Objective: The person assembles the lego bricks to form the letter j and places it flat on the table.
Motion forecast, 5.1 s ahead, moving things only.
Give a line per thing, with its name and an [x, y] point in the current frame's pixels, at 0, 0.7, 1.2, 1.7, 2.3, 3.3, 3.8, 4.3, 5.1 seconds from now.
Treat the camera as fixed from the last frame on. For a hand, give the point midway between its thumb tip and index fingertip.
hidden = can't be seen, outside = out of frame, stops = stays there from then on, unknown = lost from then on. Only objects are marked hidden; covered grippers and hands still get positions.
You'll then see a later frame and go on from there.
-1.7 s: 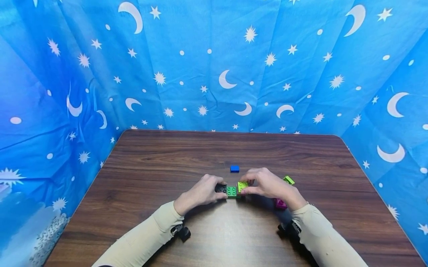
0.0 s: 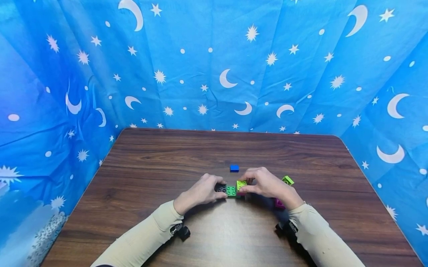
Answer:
right hand: [241, 187] [242, 188] [241, 188] [242, 184] [254, 171] [275, 163] [283, 164] [289, 167] [289, 176]

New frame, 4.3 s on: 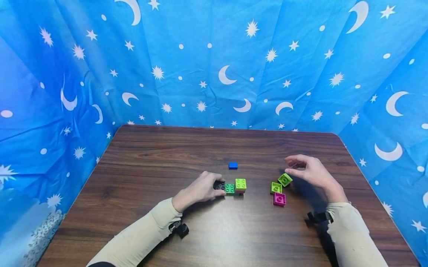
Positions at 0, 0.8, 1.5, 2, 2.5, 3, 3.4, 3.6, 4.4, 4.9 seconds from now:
lime green square brick: [285, 179] [285, 180] [284, 180] [283, 181] [282, 177] [282, 174] [277, 170] [276, 169] [268, 168] [258, 168]
right hand: [288, 165] [288, 173] [287, 178] [285, 180] [286, 177] [285, 173] [279, 170] [277, 169] [267, 169] [259, 168]

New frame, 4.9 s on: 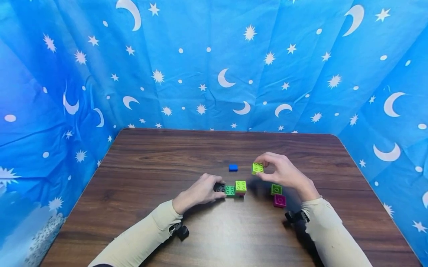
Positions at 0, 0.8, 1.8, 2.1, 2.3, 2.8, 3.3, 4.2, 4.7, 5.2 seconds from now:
lime green square brick: [257, 169] [248, 172] [243, 182] stops
right hand: [258, 169] [249, 173] [243, 182] [242, 183] [242, 183] [243, 184] [243, 185] [242, 185] [241, 185] [247, 179]

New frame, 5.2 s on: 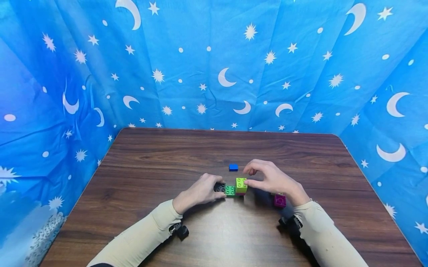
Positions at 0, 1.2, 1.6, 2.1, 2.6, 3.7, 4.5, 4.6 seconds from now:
lime green square brick: hidden [276, 190] [276, 190] [276, 190] [276, 190] [276, 186] [270, 185] [270, 184]
right hand: [247, 179] [264, 174] [268, 175] [270, 178] [272, 182] [273, 187] [274, 184] [275, 184]

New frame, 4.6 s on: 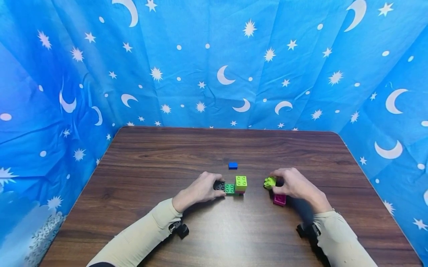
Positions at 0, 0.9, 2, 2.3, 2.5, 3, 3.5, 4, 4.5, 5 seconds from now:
lime green square brick: [270, 182] [266, 178] [257, 171] [254, 170] [251, 171] [249, 171] [245, 175] [242, 178] stops
right hand: [274, 182] [270, 178] [262, 171] [259, 171] [256, 172] [252, 173] [248, 176] [246, 178] stops

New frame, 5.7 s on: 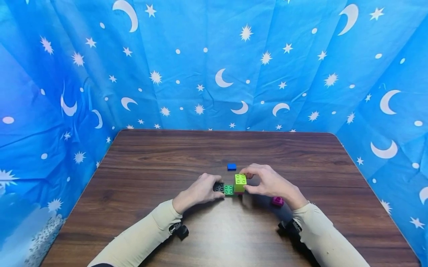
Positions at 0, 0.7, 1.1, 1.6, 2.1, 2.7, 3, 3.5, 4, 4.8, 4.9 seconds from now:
right hand: [244, 181] [244, 180] [244, 182] [247, 180] [256, 180] [264, 182] [267, 183] [270, 187] [272, 192] [274, 197] [274, 196]

